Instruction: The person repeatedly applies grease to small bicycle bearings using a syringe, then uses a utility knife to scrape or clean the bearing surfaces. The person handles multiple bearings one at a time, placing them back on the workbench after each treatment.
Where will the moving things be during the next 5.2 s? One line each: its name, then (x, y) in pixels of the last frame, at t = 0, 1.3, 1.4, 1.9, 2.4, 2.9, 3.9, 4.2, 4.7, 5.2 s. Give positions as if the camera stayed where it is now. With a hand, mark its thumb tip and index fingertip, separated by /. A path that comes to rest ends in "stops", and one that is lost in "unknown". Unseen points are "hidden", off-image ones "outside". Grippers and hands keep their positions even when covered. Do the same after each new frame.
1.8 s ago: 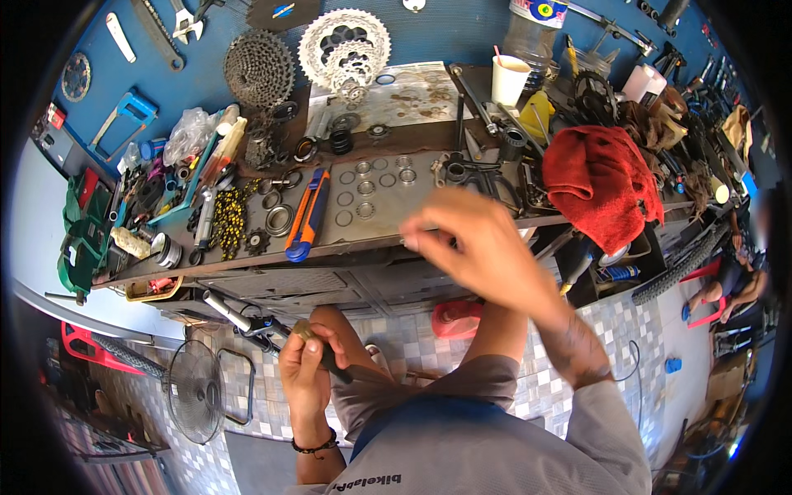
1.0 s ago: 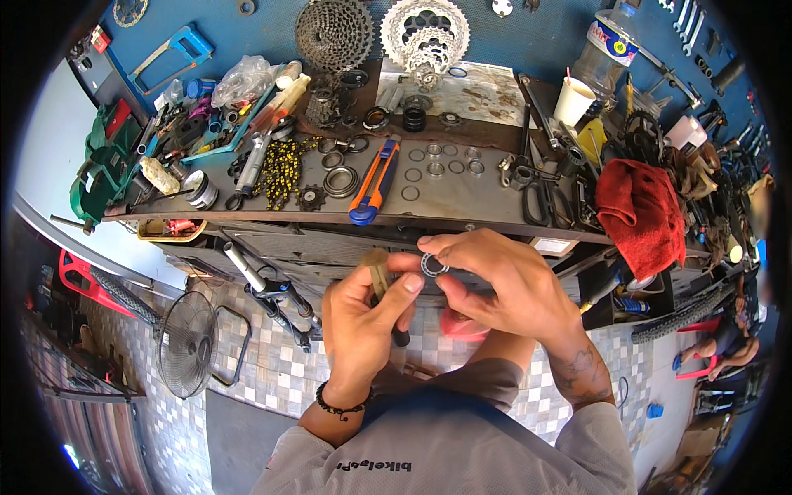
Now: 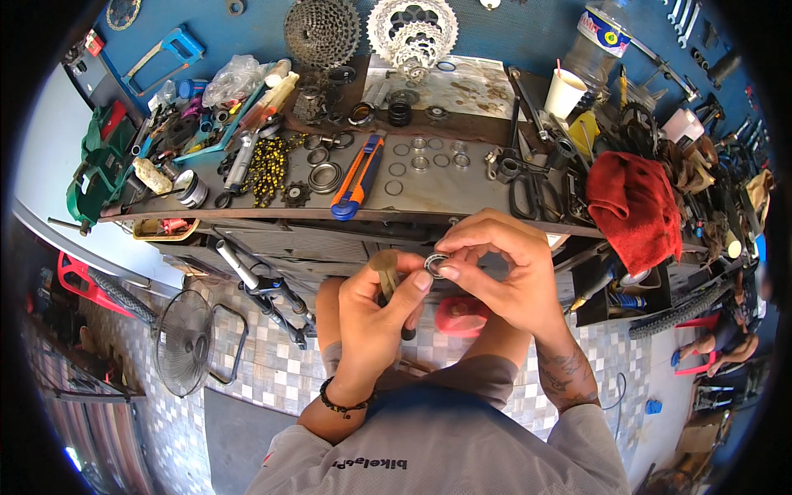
grease syringe with dark nozzle: (394, 295) (409, 303) (410, 303) hidden hidden hidden hidden hidden (431, 186) (454, 181)
small steel ball bearing: (437, 264) (453, 280) (461, 282) (490, 281) (510, 282) (530, 287) (502, 293) (499, 298) (493, 252) (500, 256)
left hand: (423, 276)/(422, 265) (436, 286)/(438, 279) (428, 294)/(428, 292) (235, 172)/(325, 201) (247, 134)/(333, 155) (453, 252)/(447, 238) (294, 167)/(385, 221) (295, 161)/(373, 213) (263, 52)/(366, 162) (312, 58)/(406, 186)
right hand: (447, 268)/(447, 249) (450, 301)/(457, 261) (455, 306)/(463, 266) (487, 300)/(494, 270) (509, 301)/(517, 271) (526, 303)/(536, 279) (499, 312)/(507, 282) (499, 311)/(507, 283) (504, 267)/(496, 232) (518, 264)/(497, 235)

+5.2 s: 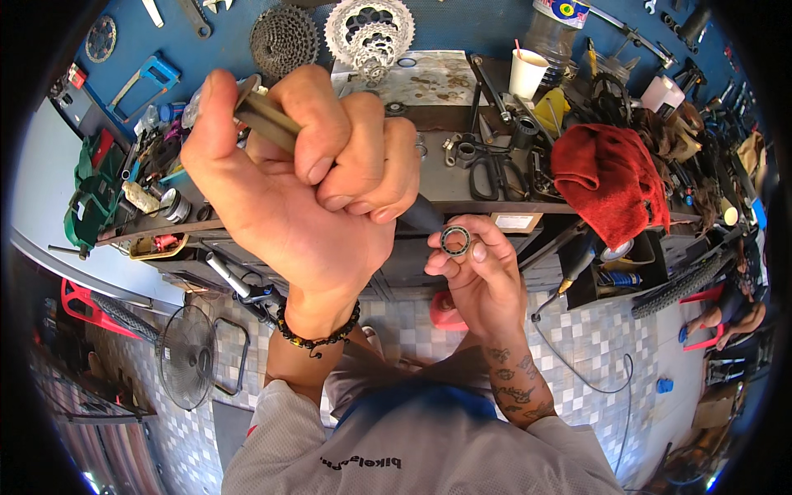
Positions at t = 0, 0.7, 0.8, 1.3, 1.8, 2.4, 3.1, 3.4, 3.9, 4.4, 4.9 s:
grease syringe with dark nozzle: (340, 163) (351, 169) (353, 169) (357, 170) (355, 171) hidden hidden (354, 178) (356, 179) (364, 182) (361, 168)
left hand: (206, 91)/(300, 175) (225, 88)/(315, 177) (227, 86)/(315, 178) (234, 80)/(321, 177) (234, 83)/(314, 177) unknown
right hand: (474, 246)/(452, 219) (473, 248)/(452, 222) (472, 248)/(453, 221) (470, 248)/(451, 219) (470, 246)/(451, 219) (469, 247)/(454, 218) (462, 253)/(460, 217) (454, 255)/(461, 218) (451, 259)/(462, 218) (448, 260)/(463, 215) (446, 267)/(459, 223)

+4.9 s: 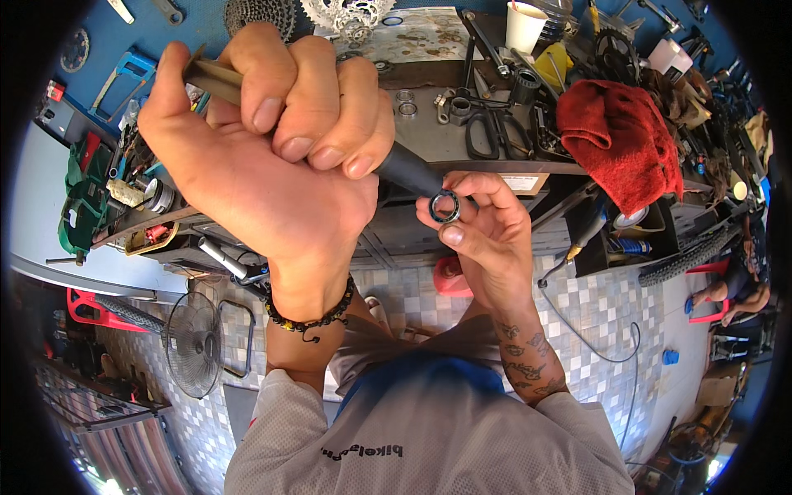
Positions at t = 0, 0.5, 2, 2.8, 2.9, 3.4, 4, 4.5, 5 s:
grease syringe with dark nozzle: (317, 126) (324, 128) (327, 132) (330, 134) (330, 134) (336, 131) (340, 135) (365, 137) (476, 116)
small steel ball bearing: (444, 207) (442, 208) (448, 213) (453, 217) (455, 217) (457, 216) (458, 219) (495, 231) (544, 247)
left hand: (171, 56)/(246, 132) (187, 51)/(255, 132) (193, 45)/(251, 135) (198, 41)/(253, 138) (196, 41)/(252, 139) (195, 53)/(260, 141) (211, 48)/(266, 145) (413, 141)/(415, 125) (459, 163)/(482, 123)
right hand: (441, 237)/(455, 187) (440, 236)/(451, 187) (459, 232)/(450, 192) (473, 225)/(450, 192) (475, 225)/(450, 192) (481, 221)/(454, 192) (478, 223)/(455, 193) (499, 251)/(500, 207) (522, 270)/(570, 210)

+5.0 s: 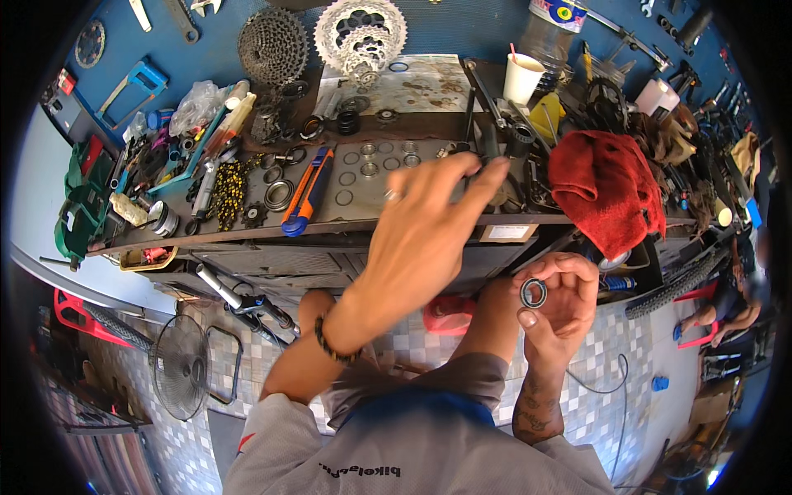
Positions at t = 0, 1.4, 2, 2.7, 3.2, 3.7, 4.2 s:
grease syringe with dark nozzle: (476, 173) hidden (493, 159) stops
small steel ball bearing: (533, 293) (318, 283) (345, 262) (368, 271) (362, 275) (372, 261) (389, 255)
thin dark bearing seal ring: (344, 197) (359, 200) (360, 260) (366, 270) (360, 274) (370, 260) (388, 254)
left hand: (459, 216)/(482, 181) (299, 290)/(320, 291) (324, 272)/(338, 265) (351, 280)/(364, 271) (353, 284)/(360, 272) (361, 277)/(369, 266) (376, 260)/(377, 248)
right hand: (513, 314)/(558, 260) (363, 202)/(363, 187) (377, 280)/(367, 262) (375, 291)/(366, 257) (370, 292)/(359, 264) (384, 273)/(379, 239) (403, 263)/(399, 234)

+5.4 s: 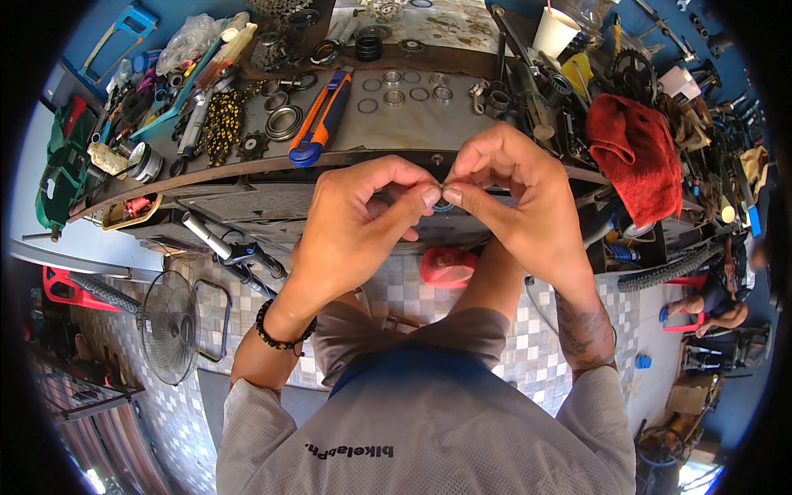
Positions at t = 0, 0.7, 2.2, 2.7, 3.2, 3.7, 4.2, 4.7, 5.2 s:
small steel ball bearing: (442, 198) (441, 188) (384, 246) (418, 259) (416, 261) (390, 256) (390, 249) (405, 246) (463, 243)
thin dark bearing seal ring: (442, 199) hidden hidden hidden hidden hidden (390, 247) (405, 246) (487, 246)
left hand: (427, 196)/(431, 185) (442, 194)/(433, 195) (370, 260)/(380, 243) (405, 272)/(413, 255) (403, 276)/(414, 266) (377, 264)/(389, 270) (368, 247)/(387, 262) (388, 255)/(402, 252) (342, 160)/(325, 141)
right hand: (453, 191)/(466, 168) (459, 194)/(465, 164) (399, 258)/(385, 230) (428, 281)/(419, 241) (428, 279)/(417, 231) (435, 256)/(428, 218) (421, 266)/(413, 227) (422, 255)/(413, 231) (455, 259)/(465, 249)

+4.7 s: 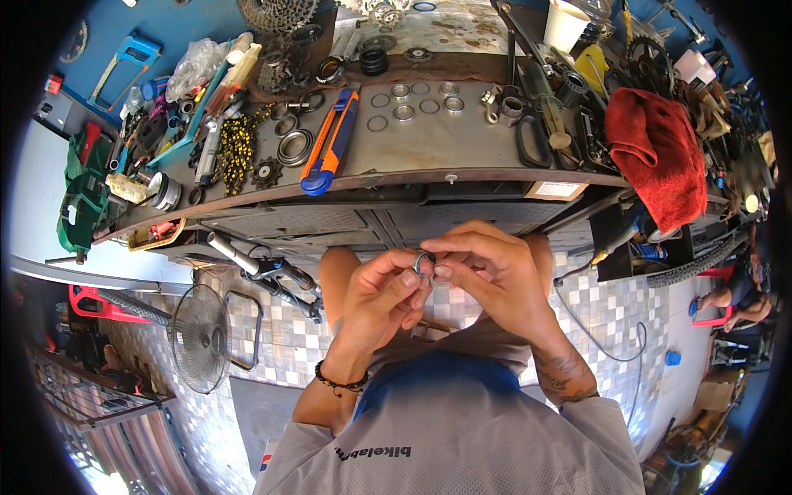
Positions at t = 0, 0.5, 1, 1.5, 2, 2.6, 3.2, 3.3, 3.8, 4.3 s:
small steel ball bearing: (424, 264) (484, 258) (559, 264) (649, 256) (654, 257) (612, 256) (583, 287) (582, 290) (581, 296) (577, 299)
thin dark bearing seal ring: (424, 264) (507, 262) (587, 259) (649, 256) (654, 257) (621, 272) (583, 287) (582, 290) (581, 296) (577, 299)
orange and blue utility knife: (330, 141) (330, 141) (316, 93) (625, 222) (606, 242) (544, 257) (527, 296) (528, 301) (525, 300) (520, 298)
left hand: (408, 273)/(422, 270) (353, 188)/(333, 169) (339, 105)/(307, 65) (616, 244)/(637, 199) (616, 220)/(615, 245) (555, 282)/(556, 229) (557, 313)/(553, 279) (559, 316)/(557, 282) (560, 313)/(558, 283) (557, 310)/(547, 298)
right hand: (443, 272)/(432, 249) (476, 275)/(486, 264) (561, 272)/(562, 264) (664, 268)/(650, 234) (668, 272)/(650, 255) (614, 269)/(612, 259) (578, 312)/(593, 273) (579, 316)/(591, 277) (577, 322)/(587, 281) (570, 322)/(579, 284)

